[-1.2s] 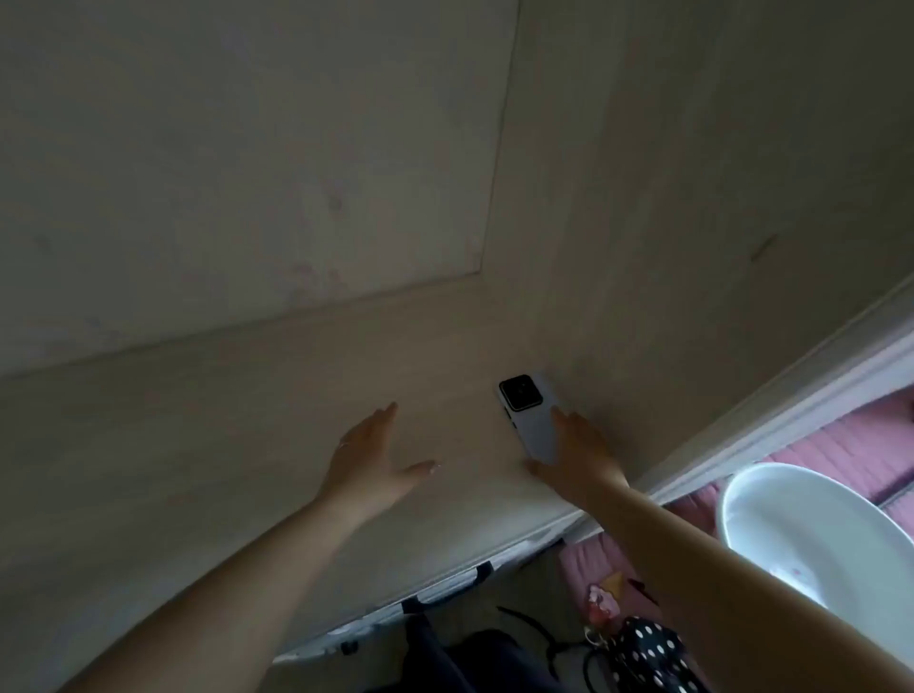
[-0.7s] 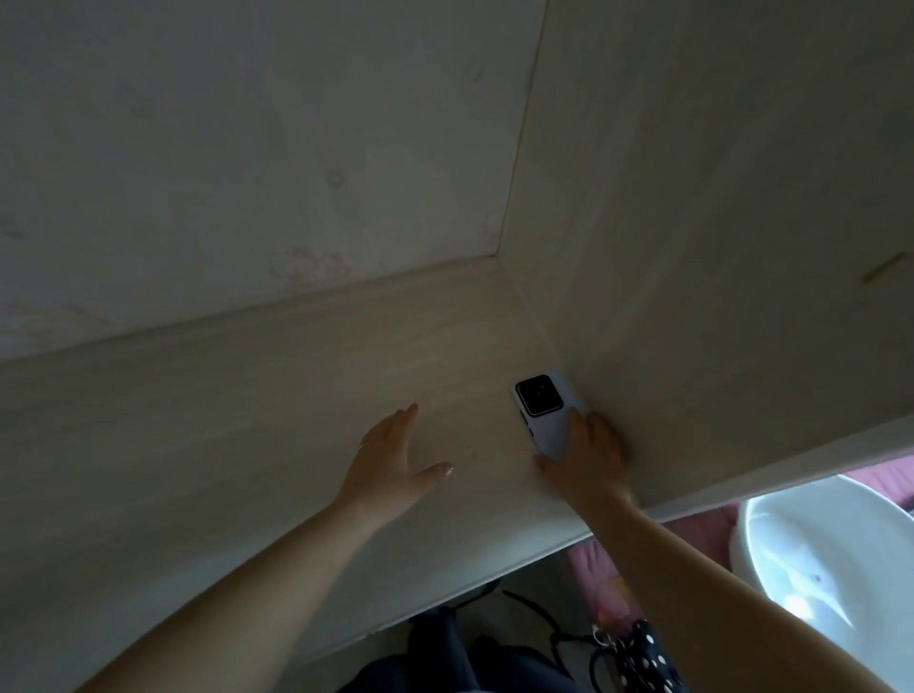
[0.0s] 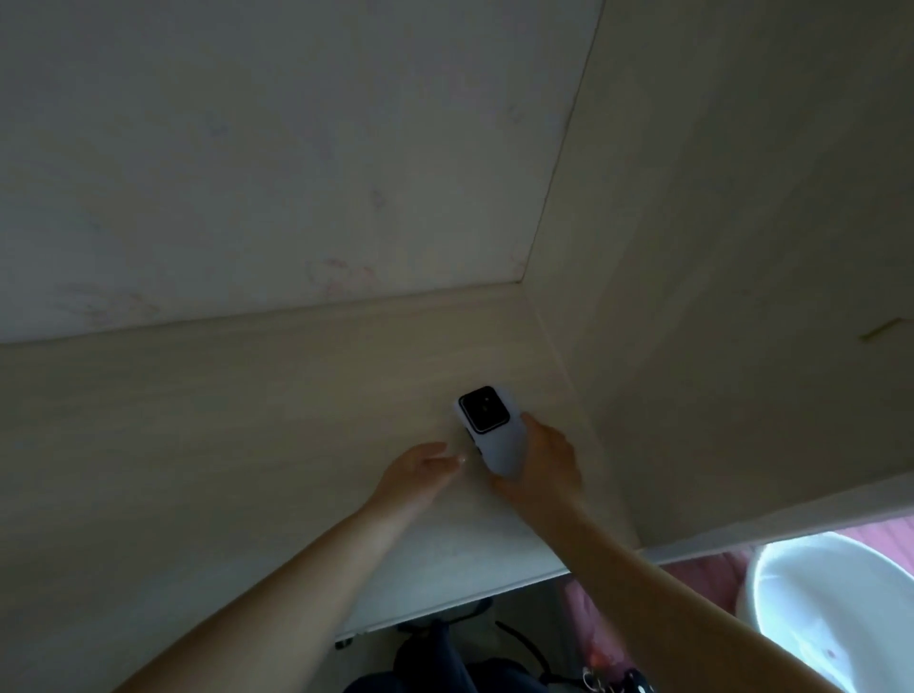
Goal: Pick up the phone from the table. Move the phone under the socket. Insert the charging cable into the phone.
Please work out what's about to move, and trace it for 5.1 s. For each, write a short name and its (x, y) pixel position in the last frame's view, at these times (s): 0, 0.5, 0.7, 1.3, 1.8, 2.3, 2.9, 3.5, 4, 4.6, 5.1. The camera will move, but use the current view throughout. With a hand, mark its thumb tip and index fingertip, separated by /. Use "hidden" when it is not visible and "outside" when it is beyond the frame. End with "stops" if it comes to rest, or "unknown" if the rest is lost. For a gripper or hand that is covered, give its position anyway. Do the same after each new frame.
lavender phone with black camera: (496, 432) (364, 485) (310, 534) (90, 625) outside outside outside outside outside outside outside
left hand: (463, 456)/(453, 446) (379, 494)/(374, 472) (306, 542)/(315, 514) (50, 645)/(75, 618) outside outside outside outside outside outside outside
right hand: (476, 465)/(513, 423) (367, 529)/(383, 447) (330, 551)/(340, 469) (113, 634)/(129, 607) outside outside outside outside outside outside outside

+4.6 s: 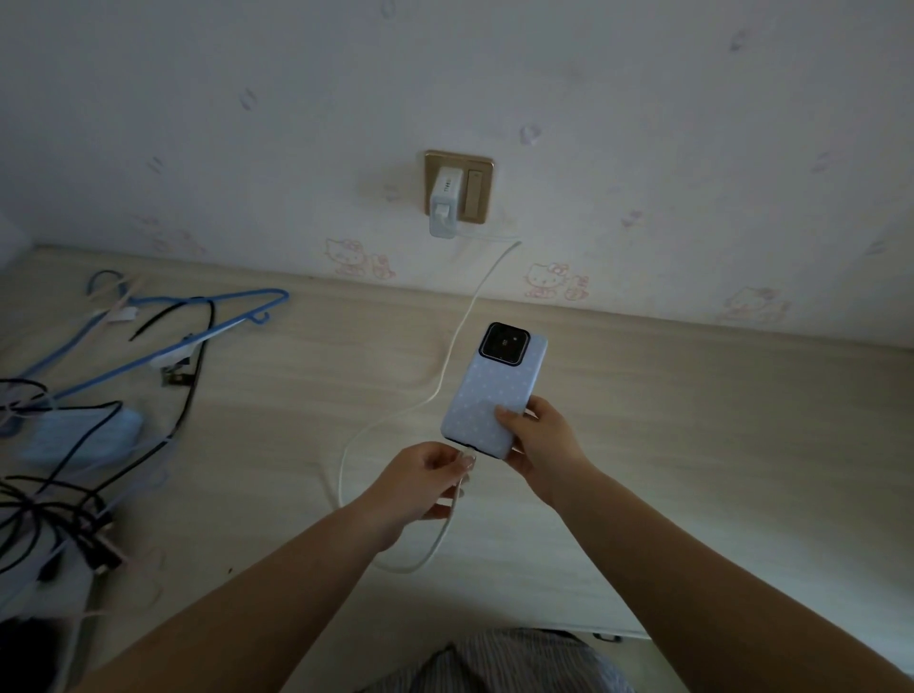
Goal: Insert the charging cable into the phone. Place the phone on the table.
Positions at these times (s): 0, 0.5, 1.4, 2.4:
lavender phone with black camera: (494, 391) (496, 390) (485, 427) (480, 418)
left hand: (474, 451)/(473, 463) (480, 453)/(480, 464) (467, 469)/(461, 462) (482, 447)/(467, 433)
right hand: (496, 408)/(503, 398) (498, 408)/(507, 394) (492, 442)/(494, 430) (489, 440)/(491, 431)

